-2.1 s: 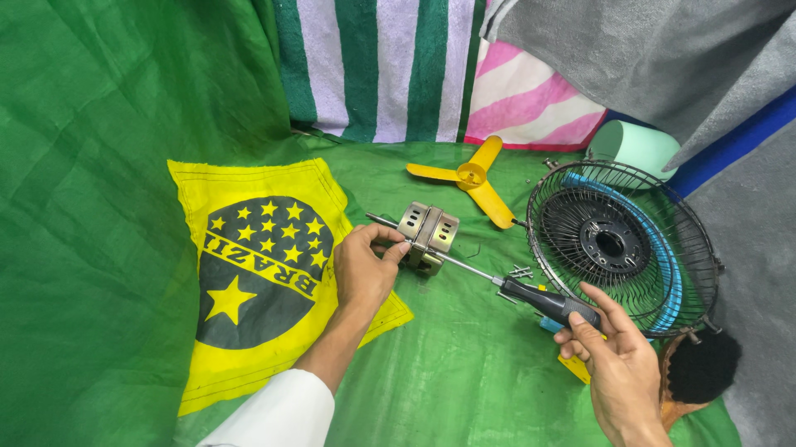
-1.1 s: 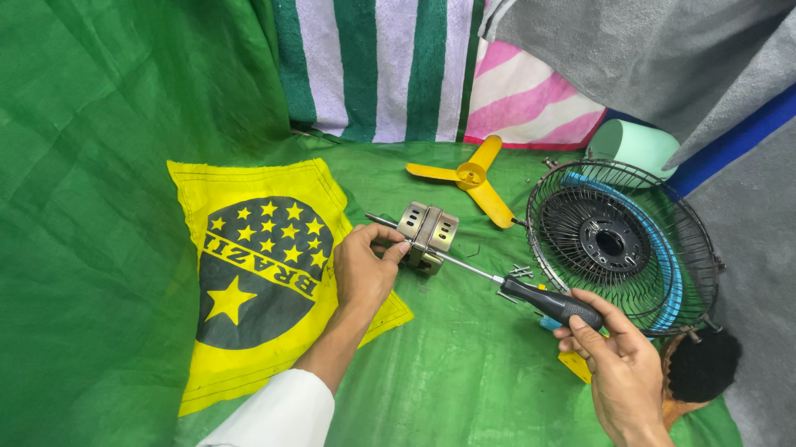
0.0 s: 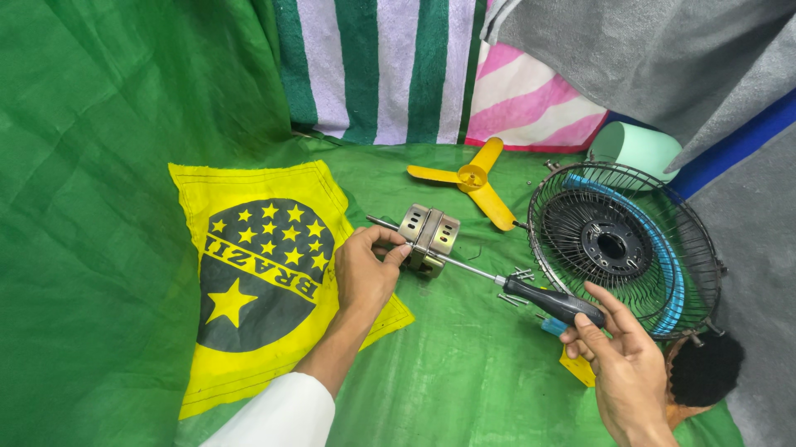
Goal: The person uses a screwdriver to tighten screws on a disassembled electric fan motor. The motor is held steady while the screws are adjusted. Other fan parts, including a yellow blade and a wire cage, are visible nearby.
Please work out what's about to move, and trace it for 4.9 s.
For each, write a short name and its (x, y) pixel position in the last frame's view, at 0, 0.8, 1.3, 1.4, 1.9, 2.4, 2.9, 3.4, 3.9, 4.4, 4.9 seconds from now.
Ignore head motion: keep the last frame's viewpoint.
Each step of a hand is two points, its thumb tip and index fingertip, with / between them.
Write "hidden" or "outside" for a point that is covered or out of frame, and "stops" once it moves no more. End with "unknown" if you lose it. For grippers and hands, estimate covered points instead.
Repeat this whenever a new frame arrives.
right hand: (581, 320)/(586, 285) (583, 312)/(577, 296) (582, 313)/(581, 288) (583, 312)/(578, 293) (588, 313)/(589, 286) (583, 315)/(575, 300) (585, 312)/(581, 290) stops

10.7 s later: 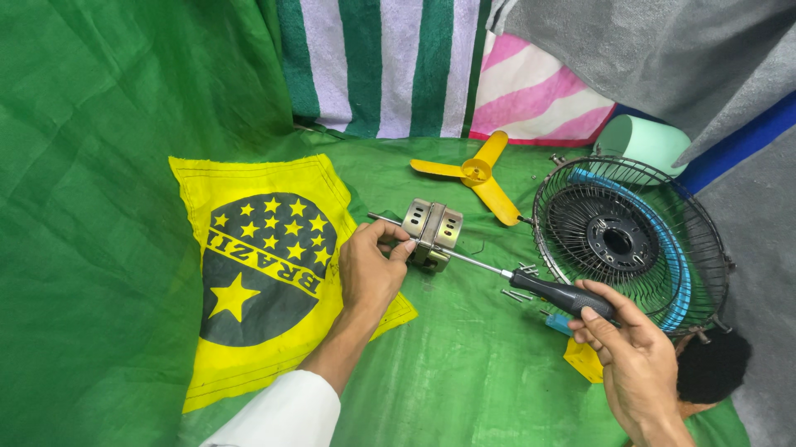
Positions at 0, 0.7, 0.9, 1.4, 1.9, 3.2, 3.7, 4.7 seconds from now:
left hand: (412, 245)/(403, 240) (412, 245)/(403, 239) (411, 245)/(401, 238) (412, 245)/(403, 239) (413, 245)/(403, 239) (405, 247)/(409, 236) (397, 242)/(402, 237) (394, 241)/(400, 238)
right hand: (589, 315)/(586, 285) (614, 298)/(582, 297) (600, 308)/(587, 301) (601, 291)/(593, 275) (608, 289)/(588, 280) (584, 303)/(587, 271) (579, 299)/(575, 276) (557, 302)/(549, 277)

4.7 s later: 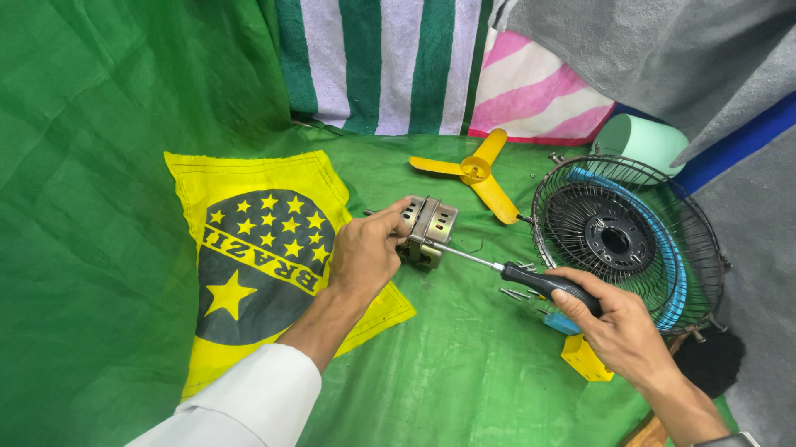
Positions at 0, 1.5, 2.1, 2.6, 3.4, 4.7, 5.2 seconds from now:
black-handled screwdriver: (519, 274) (517, 281) (522, 270) (521, 267) (520, 269) (521, 270) (535, 273)
right hand: (554, 299)/(547, 274) (542, 299)/(541, 287) (544, 291)/(549, 259) (546, 284)/(546, 259) (545, 286)/(546, 262) (541, 284)/(545, 270) (562, 308)/(572, 288)

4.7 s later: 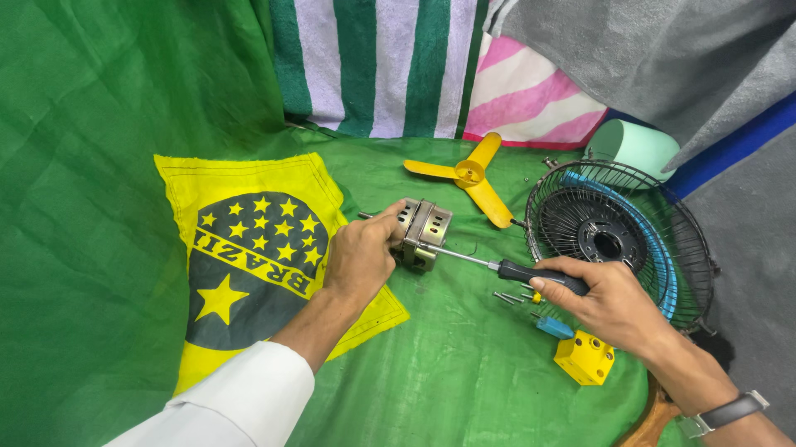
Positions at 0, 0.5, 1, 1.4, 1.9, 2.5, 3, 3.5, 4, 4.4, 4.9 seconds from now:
black-handled screwdriver: (512, 272) (526, 274) (487, 279) (481, 288) stops
metal fan motor: (419, 233) (418, 234) (421, 234) (425, 234) (427, 233) (427, 242) (423, 257) (423, 259) (422, 262) (422, 243) (423, 246)
left hand: (383, 243)/(389, 242) (385, 242)/(393, 238) (399, 243)/(396, 236) (404, 249)/(403, 232) (419, 283)/(433, 187) (417, 270)/(429, 204) (423, 310)/(418, 223) (422, 300)/(407, 226) (419, 303)/(408, 225) (413, 282)/(414, 204) (411, 282)/(423, 210)
right hand: (533, 285)/(537, 271) (553, 309)/(563, 289) (503, 322)/(518, 291) (490, 337)/(508, 304) (519, 299)/(511, 263) (520, 283)/(513, 268) (518, 285)/(505, 268) (482, 274)/(478, 263) (459, 285)/(449, 272) (454, 270)/(448, 258) (453, 276)/(448, 257)

